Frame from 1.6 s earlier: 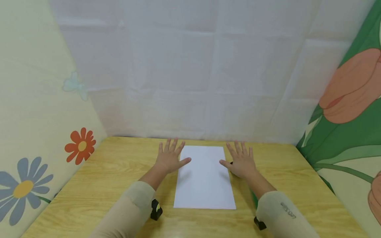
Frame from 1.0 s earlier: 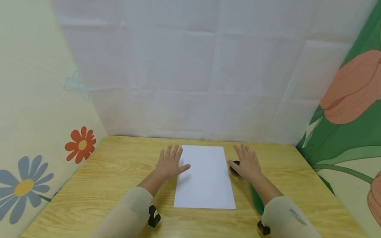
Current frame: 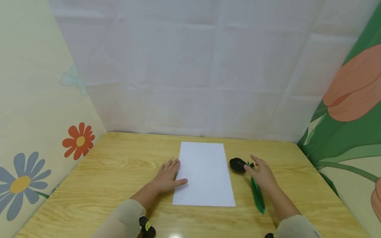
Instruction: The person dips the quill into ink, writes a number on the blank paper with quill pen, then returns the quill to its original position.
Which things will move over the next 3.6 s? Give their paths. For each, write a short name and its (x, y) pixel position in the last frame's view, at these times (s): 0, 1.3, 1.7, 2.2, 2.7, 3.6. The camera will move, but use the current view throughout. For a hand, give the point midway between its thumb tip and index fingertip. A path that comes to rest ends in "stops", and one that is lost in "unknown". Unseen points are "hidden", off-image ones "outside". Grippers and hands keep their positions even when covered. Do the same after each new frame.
right hand: (242, 160) (244, 169) (243, 169) (245, 169) (246, 166) (246, 161)

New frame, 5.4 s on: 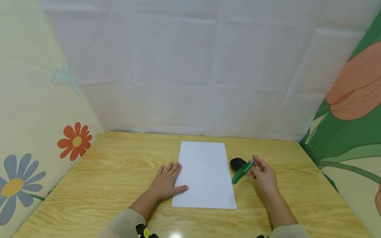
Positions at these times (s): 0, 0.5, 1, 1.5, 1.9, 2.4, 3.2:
green feather quill pen: (244, 170) (256, 154) (260, 148) (260, 150) (254, 148) (253, 149) (228, 140)
right hand: (246, 161) (245, 162) (243, 161) (240, 160) (237, 159) (236, 159) (211, 152)

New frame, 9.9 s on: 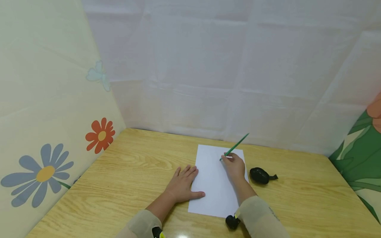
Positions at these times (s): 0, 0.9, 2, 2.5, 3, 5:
green feather quill pen: (235, 147) (233, 148) (232, 149) (231, 150) (231, 150) (230, 153)
right hand: (216, 155) (215, 157) (213, 158) (213, 159) (212, 159) (211, 164)

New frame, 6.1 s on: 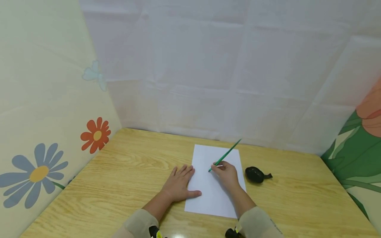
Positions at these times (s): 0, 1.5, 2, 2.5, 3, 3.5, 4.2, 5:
green feather quill pen: (225, 155) (225, 159) (225, 160) (225, 161) (226, 162) (226, 164) (228, 165) (229, 167)
right hand: (206, 166) (206, 170) (206, 171) (206, 173) (206, 174) (207, 175) (208, 177) (210, 179)

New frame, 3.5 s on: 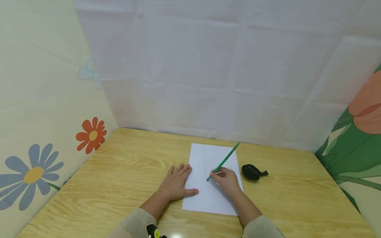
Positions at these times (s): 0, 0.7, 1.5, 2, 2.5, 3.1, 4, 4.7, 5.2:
green feather quill pen: (223, 162) (225, 163) (226, 165) (227, 165) (229, 165) (231, 165) (234, 165) stops
right hand: (204, 173) (205, 176) (207, 177) (209, 178) (210, 178) (213, 178) (215, 177) (218, 176) (219, 175)

